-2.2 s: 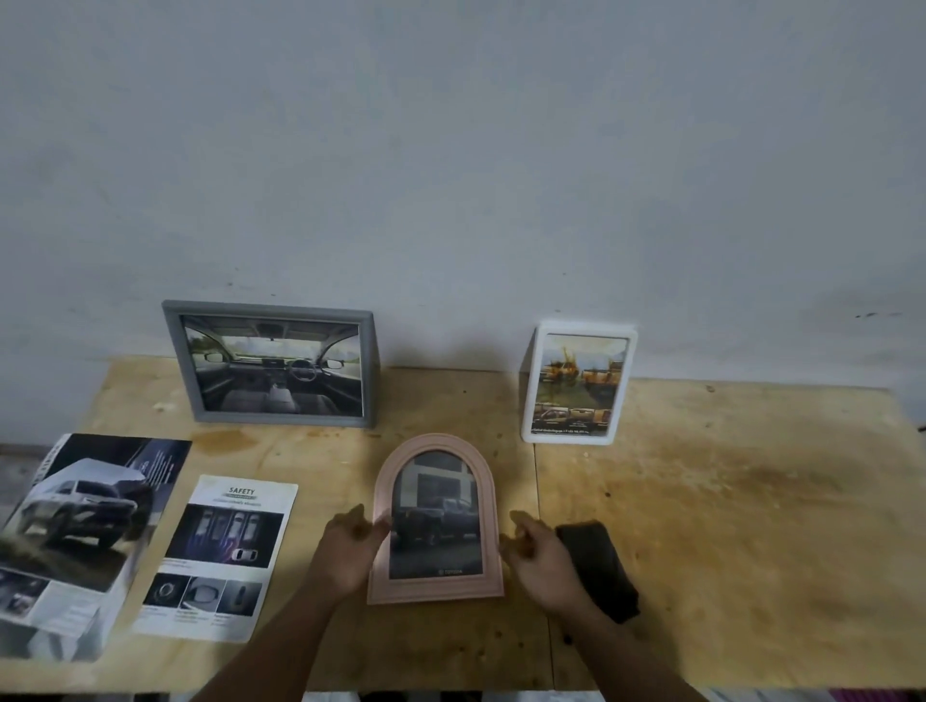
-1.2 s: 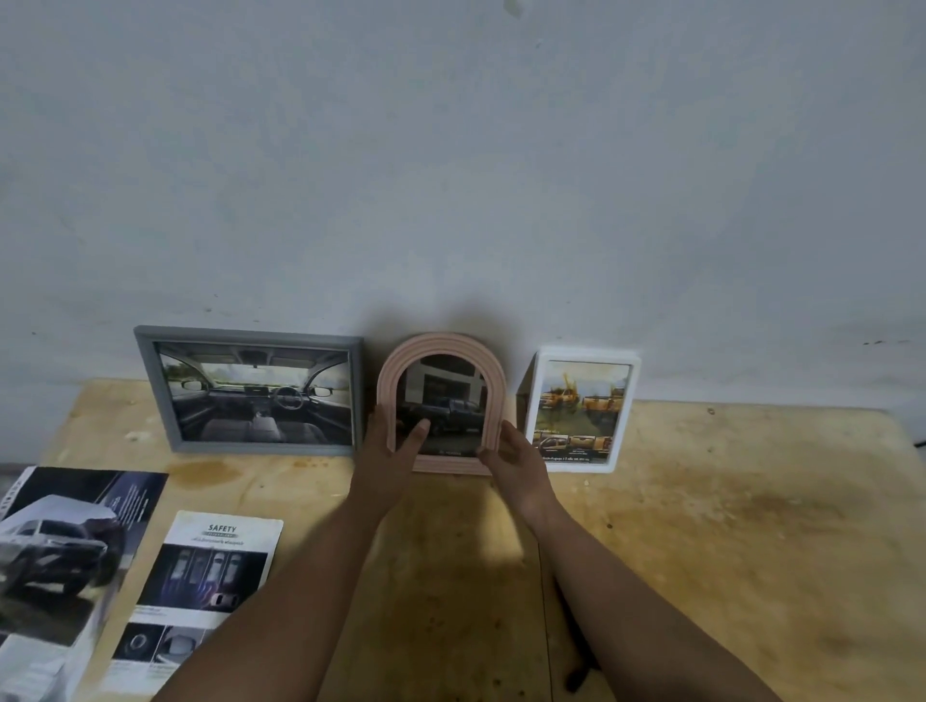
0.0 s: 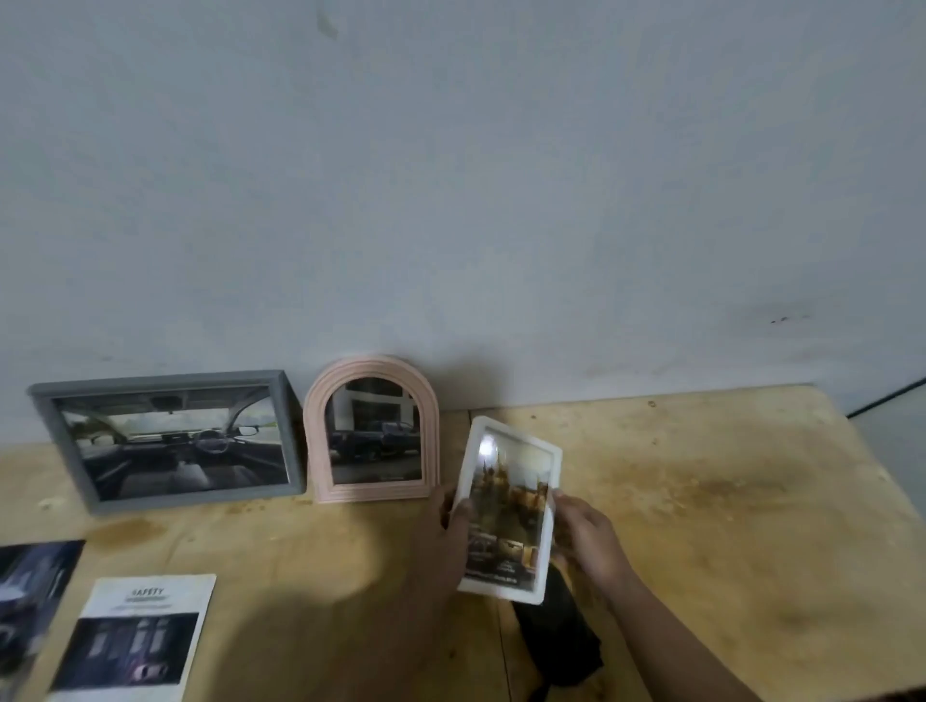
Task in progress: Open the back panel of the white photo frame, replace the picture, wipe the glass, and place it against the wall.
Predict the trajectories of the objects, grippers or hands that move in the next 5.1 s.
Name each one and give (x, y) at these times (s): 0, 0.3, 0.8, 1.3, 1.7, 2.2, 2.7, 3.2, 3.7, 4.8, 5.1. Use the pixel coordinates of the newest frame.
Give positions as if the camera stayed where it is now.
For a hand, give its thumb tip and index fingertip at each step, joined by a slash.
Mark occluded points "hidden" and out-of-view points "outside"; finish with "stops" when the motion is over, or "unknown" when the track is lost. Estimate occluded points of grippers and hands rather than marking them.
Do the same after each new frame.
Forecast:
white photo frame: (506, 510) (437, 538) (375, 599) (371, 613) stops
brown back panel with stand: hidden (443, 542) (376, 596) (374, 605) (374, 605) (381, 607) (383, 604) (378, 605) (524, 531) (572, 506) (572, 506)
double cab truck picture: (506, 510) hidden hidden hidden hidden hidden hidden hidden (373, 612) stops
left hand: (465, 502)/(468, 493) (402, 557)/(407, 538) (373, 681)/(392, 646) (341, 697)/(293, 606) (337, 687)/(281, 611) stops
right hand: (556, 498)/(538, 511) (499, 503)/(481, 516) (463, 564)/(463, 556) (427, 587)/(432, 547) (418, 582)/(433, 529) (419, 581)/(443, 534) (427, 573)/(443, 538) (439, 556)/(432, 536) (591, 501)/(582, 481) (398, 627)/(432, 540) (396, 629)/(441, 535)

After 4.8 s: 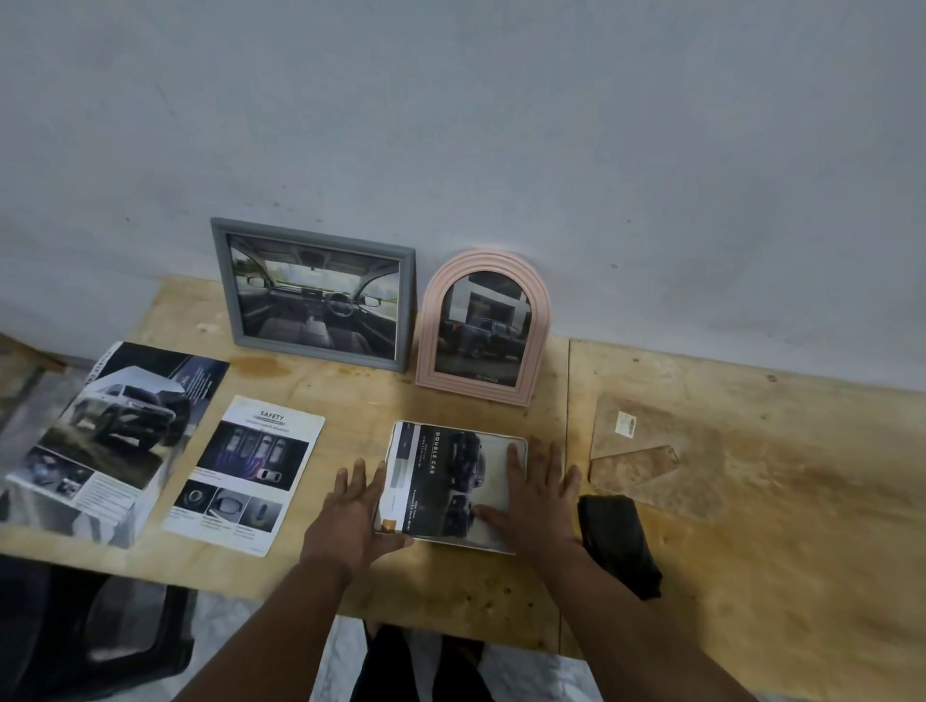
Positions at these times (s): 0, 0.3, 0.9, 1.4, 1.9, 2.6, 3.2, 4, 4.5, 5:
double cab truck picture: (451, 486) (450, 487) (457, 481) (303, 425) (97, 441) (127, 445) (114, 453) stops
safety leaflet with yellow truck picture: (246, 473) (246, 473) (246, 473) (246, 473) (246, 473) (252, 474) (355, 447) (453, 483) stops
left hand: (412, 533)/(379, 457) (412, 532)/(379, 458) (421, 529)/(372, 454) (224, 484)/(233, 492) (40, 523)/outside (119, 531)/(109, 485) (280, 458)/(282, 440) (390, 517)/(393, 476) (397, 512)/(386, 468) (402, 517)/(393, 470)
right hand: (475, 504)/(518, 441) (474, 504)/(528, 439) (502, 492)/(515, 447) (370, 444)/(384, 395) (163, 418)/(165, 402) (232, 465)/(260, 395) (353, 449)/(373, 443) (501, 492)/(522, 477) (517, 497)/(525, 477) (661, 447)/(726, 473)

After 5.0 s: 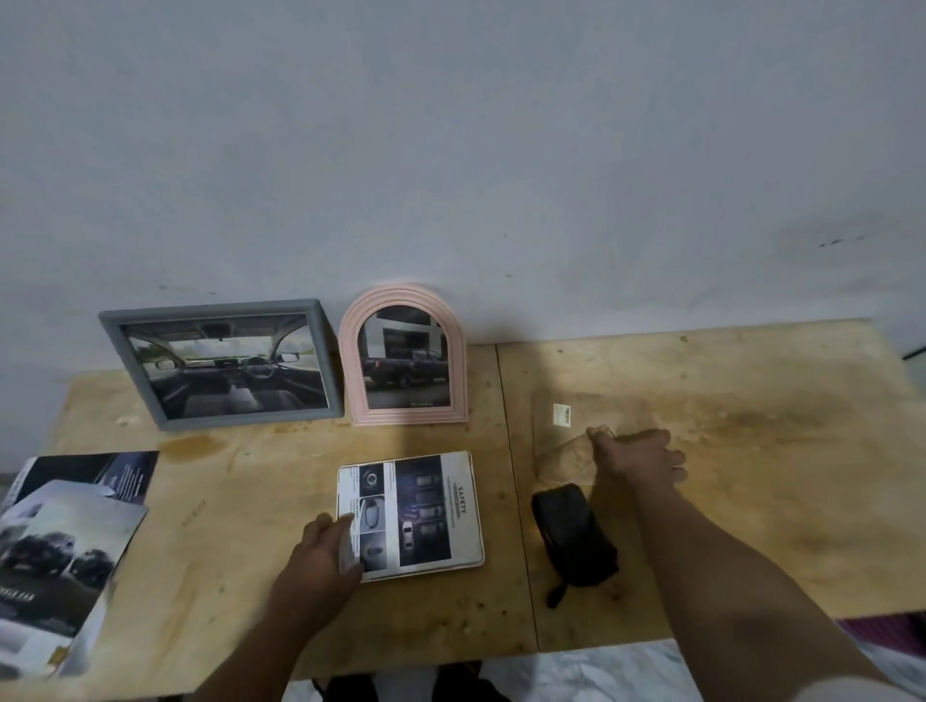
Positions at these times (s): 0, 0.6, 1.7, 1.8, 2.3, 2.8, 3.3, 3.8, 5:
brown back panel with stand: (595, 439) (593, 441) (405, 511) (405, 513) stops
left hand: (361, 565)/(346, 519) (444, 575)/(456, 516) (351, 553)/(343, 509) (348, 558)/(346, 511) (348, 559)/(341, 525) (362, 555)/(364, 484) (368, 557)/(365, 484) (369, 564)/(342, 486) (364, 588)/(367, 542)
right hand: (592, 432)/(655, 441) (599, 443)/(665, 445) (427, 499)/(462, 472) (425, 507)/(466, 480) (424, 514)/(475, 476) (425, 522)/(449, 465) (422, 524)/(441, 465) (445, 544)/(453, 488) (473, 495)/(459, 508)

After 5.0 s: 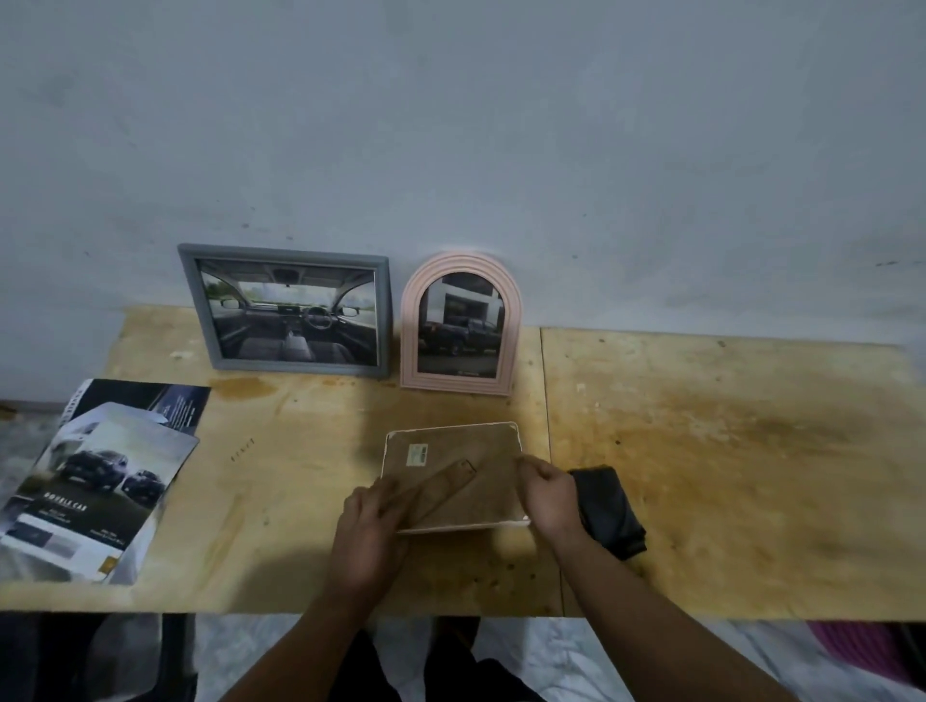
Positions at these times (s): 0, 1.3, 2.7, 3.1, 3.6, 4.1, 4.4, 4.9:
white photo frame: (454, 478) (473, 502) stops
black cloth pouch: (609, 511) (575, 495) (460, 449) (458, 507) (462, 524) (477, 533) (502, 458) (515, 432)
left hand: (409, 534)/(413, 493) (430, 549)/(411, 561) (446, 575)/(423, 491) stops
right hand: (521, 461)/(507, 470) (579, 529)/(572, 499) (459, 462)/(460, 448) (470, 509)/(458, 494) (473, 526)/(459, 509) (481, 542)/(474, 534) (515, 490)/(514, 466) (517, 446)/(518, 431)

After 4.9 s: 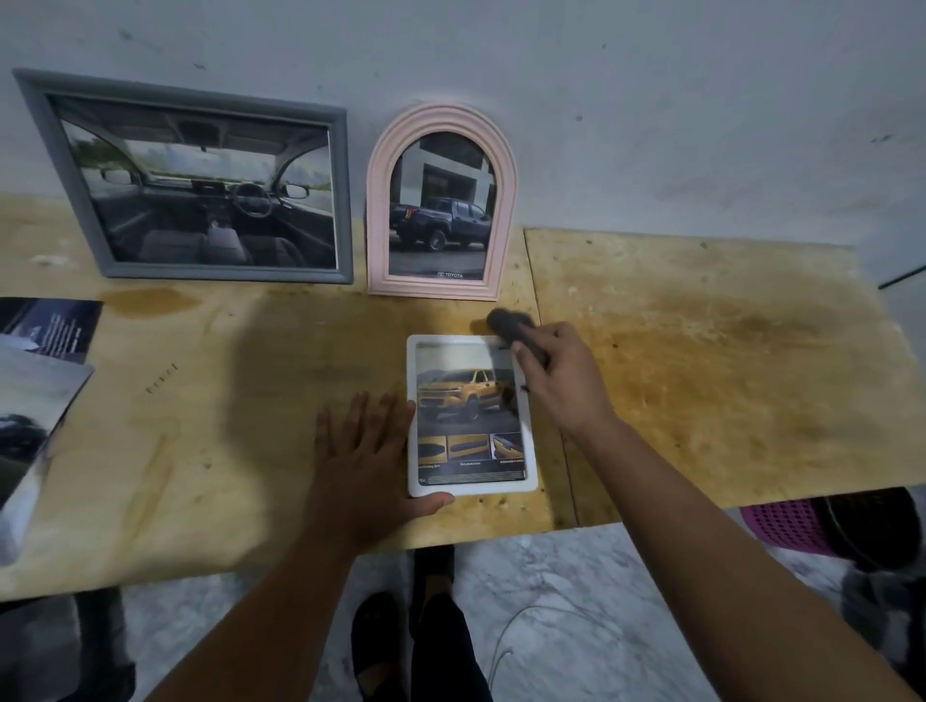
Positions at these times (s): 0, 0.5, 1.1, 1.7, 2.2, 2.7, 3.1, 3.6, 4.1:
black cloth pouch: (515, 333) (456, 455) (447, 351) (499, 455) (483, 336) (461, 395) (446, 441) (626, 415) (656, 395)
left hand: (449, 500)/(406, 408) (449, 498)/(406, 410) (449, 497)/(405, 408) (451, 500)/(405, 414) (452, 498)/(405, 409) (451, 499)/(407, 412) (449, 501)/(408, 413) (451, 491)/(408, 402) (483, 457)/(410, 394)
right hand: (521, 346)/(518, 331) (466, 465)/(452, 466) (458, 389)/(452, 361) (488, 490)/(503, 471) (488, 374)/(486, 351) (498, 407)/(481, 386) (470, 469)/(459, 444) (645, 411)/(624, 398) (682, 395)/(655, 384)

